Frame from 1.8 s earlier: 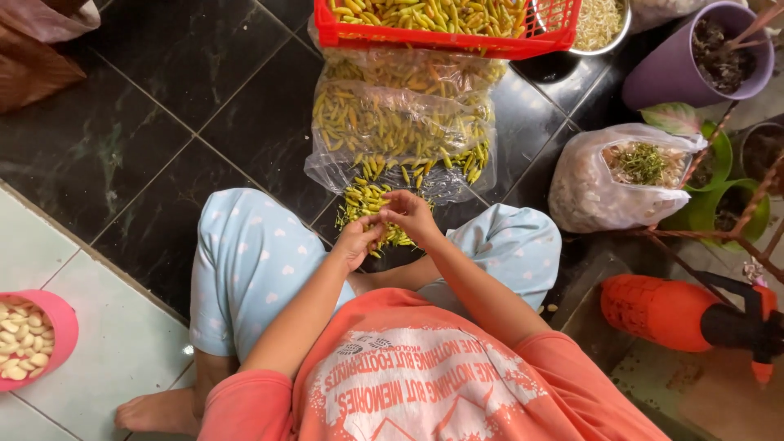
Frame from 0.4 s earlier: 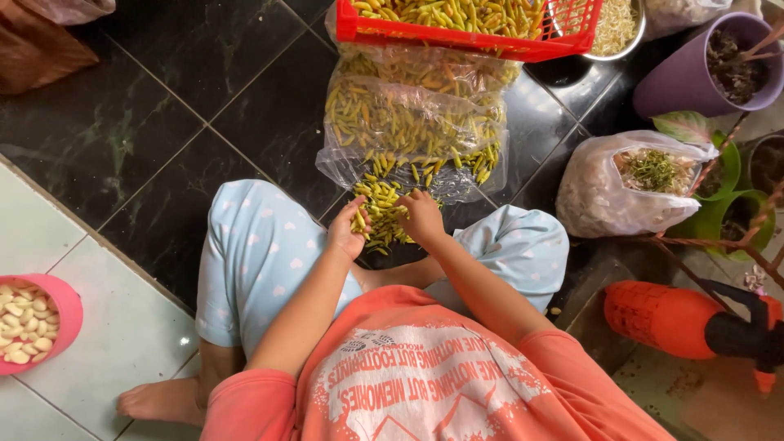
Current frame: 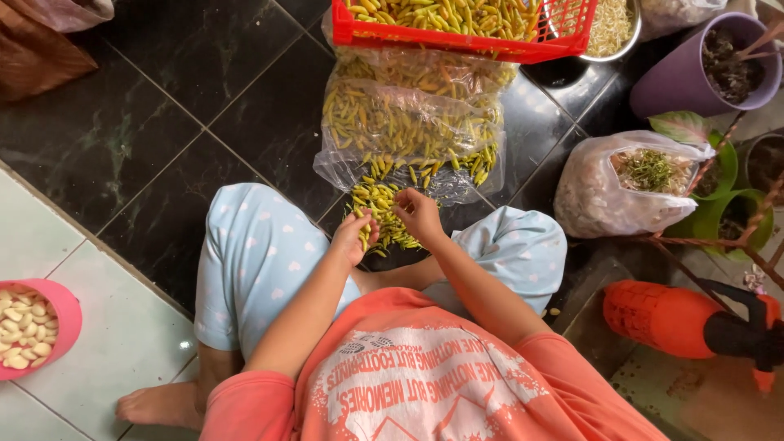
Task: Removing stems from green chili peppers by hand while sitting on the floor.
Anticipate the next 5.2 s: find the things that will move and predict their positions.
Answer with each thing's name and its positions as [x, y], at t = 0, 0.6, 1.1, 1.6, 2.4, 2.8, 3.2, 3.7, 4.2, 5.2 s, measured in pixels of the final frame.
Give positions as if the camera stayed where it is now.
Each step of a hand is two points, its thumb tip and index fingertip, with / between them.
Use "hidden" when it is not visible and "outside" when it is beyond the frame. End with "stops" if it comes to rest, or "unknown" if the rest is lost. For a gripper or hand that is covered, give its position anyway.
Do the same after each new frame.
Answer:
handful of green chilies: [365, 235] [366, 230] [367, 231] [372, 234] [361, 228] [371, 233] [367, 239] [431, 12] hidden hidden
left hand: [371, 213]/[370, 209] [378, 215]/[380, 212] [370, 211]/[377, 210] [389, 223]/[386, 221] [362, 208]/[366, 207] [387, 219]/[382, 216] [381, 217]/[378, 217] outside [364, 192]/[378, 195] [395, 187]/[392, 189]
right hand: [392, 206]/[395, 200] [386, 197]/[385, 194] [384, 211]/[386, 207] [391, 216]/[394, 221] [400, 204]/[400, 199] [386, 212]/[387, 214] [397, 207]/[396, 210] [405, 205]/[402, 205] [384, 211]/[387, 197] [396, 192]/[399, 185]

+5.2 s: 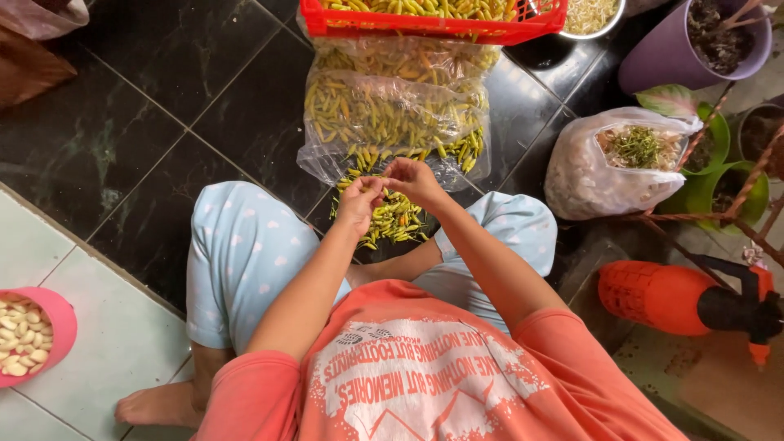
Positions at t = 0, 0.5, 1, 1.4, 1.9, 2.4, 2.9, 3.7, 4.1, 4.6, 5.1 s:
handful of green chilies: [369, 192] [358, 218] [359, 217] [367, 196] [367, 209] [348, 210] [374, 192] [347, 224] [348, 215] [363, 232] [371, 227]
green chili pepper: hidden hidden [399, 195] [379, 185] hidden hidden hidden hidden hidden hidden hidden
left hand: [381, 181]/[378, 183] [362, 197]/[361, 206] [365, 199]/[363, 200] [384, 191]/[378, 187] [380, 188]/[380, 186] [351, 193]/[349, 191] [387, 183]/[385, 183] [346, 206]/[344, 203] [344, 199]/[334, 193] [369, 212]/[369, 211] [387, 214]/[380, 212]
right hand: [381, 186]/[383, 178] [400, 209]/[397, 201] [388, 193]/[389, 191] [379, 185]/[383, 182] [383, 181]/[385, 187] [397, 209]/[398, 202] [383, 177]/[385, 174] [390, 230]/[395, 194] [380, 199]/[370, 174] [383, 208]/[378, 180] [377, 199]/[380, 188]

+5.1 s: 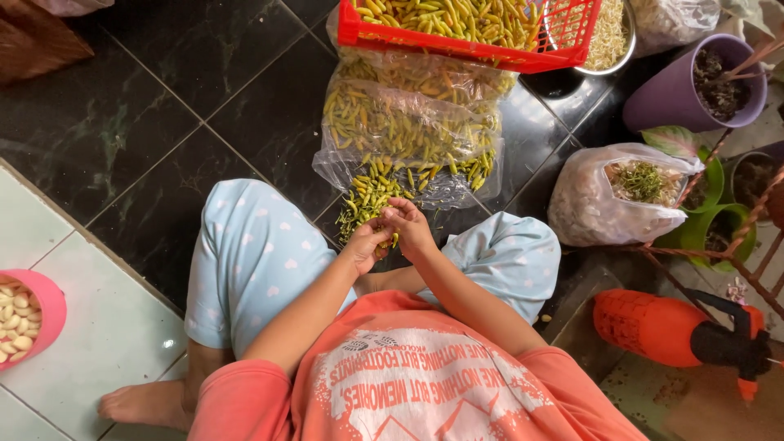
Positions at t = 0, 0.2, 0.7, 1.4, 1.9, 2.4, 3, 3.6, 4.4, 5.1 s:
handful of green chilies: [379, 236] [374, 227] [362, 225] [366, 238] [355, 231] [373, 241] [348, 215] [368, 236] [363, 225] [374, 238]
left hand: [396, 225]/[389, 222] [391, 219]/[387, 219] [368, 203]/[374, 202] [370, 213]/[372, 217] [352, 212]/[355, 212] [384, 219]/[383, 222] [348, 199]/[348, 196] [382, 216]/[378, 215] [367, 202]/[376, 209] [391, 226]/[386, 225]
right hand: [387, 209]/[390, 198] [385, 211]/[387, 209] [399, 206]/[400, 200] [374, 220]/[378, 226] [380, 203]/[383, 202] [386, 223]/[390, 219] [373, 212]/[376, 211] [383, 214]/[386, 215] [383, 193]/[383, 189] [391, 222]/[392, 226]

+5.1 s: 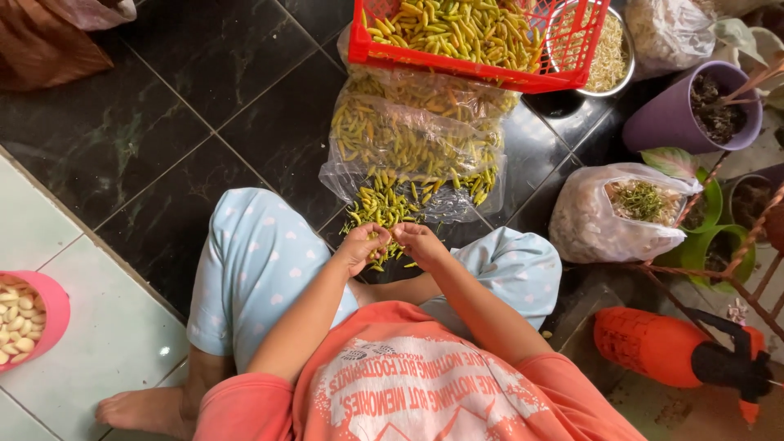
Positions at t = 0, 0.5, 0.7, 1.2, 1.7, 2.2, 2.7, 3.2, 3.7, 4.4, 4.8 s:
handful of green chilies: [374, 245] [362, 236] [362, 237] [375, 240] [371, 242] [371, 240] [369, 235] [438, 21] hidden hidden hidden
left hand: [391, 233]/[386, 233] [365, 216]/[364, 218] [372, 221]/[368, 220] [396, 244]/[392, 236] [379, 226]/[382, 224] [383, 221]/[379, 222] [389, 235]/[384, 224] [440, 15]/[414, 14] [332, 185]/[328, 182] [345, 208]/[340, 206] [398, 224]/[397, 213]
right hand: [391, 230]/[391, 234] [376, 215]/[378, 213] [385, 216]/[384, 208] [397, 232]/[398, 236] [396, 197]/[400, 195] [384, 226]/[385, 225] [402, 219]/[399, 219] [412, 207]/[411, 205] [366, 212]/[363, 209] [390, 208]/[394, 205] [396, 216]/[399, 213]

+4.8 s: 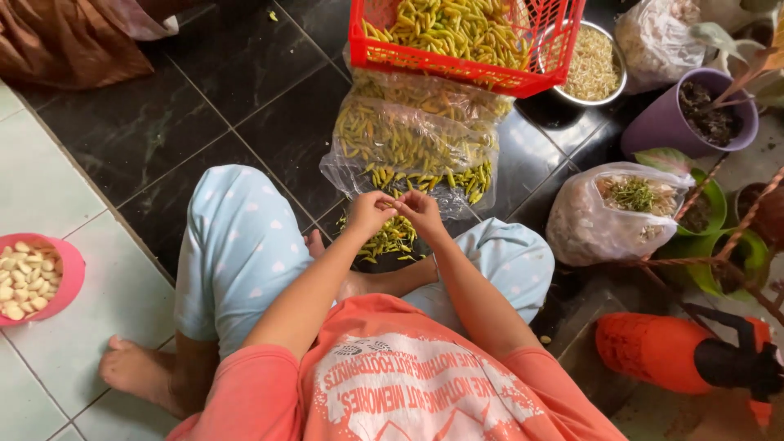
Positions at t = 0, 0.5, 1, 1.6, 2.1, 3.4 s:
small bunch of green chilies: [385, 203] [398, 186] [378, 196] [366, 216] [374, 211] [361, 213]
left hand: [394, 211]/[394, 201] [403, 186]/[402, 186] [379, 185]/[383, 183] [371, 203]/[372, 203] [390, 205]/[390, 206] [377, 208]/[376, 208]
right hand: [393, 203]/[396, 200] [411, 189]/[411, 197] [393, 204]/[395, 207] [406, 200]/[407, 195] [387, 201]/[389, 196] [378, 205]/[382, 204]

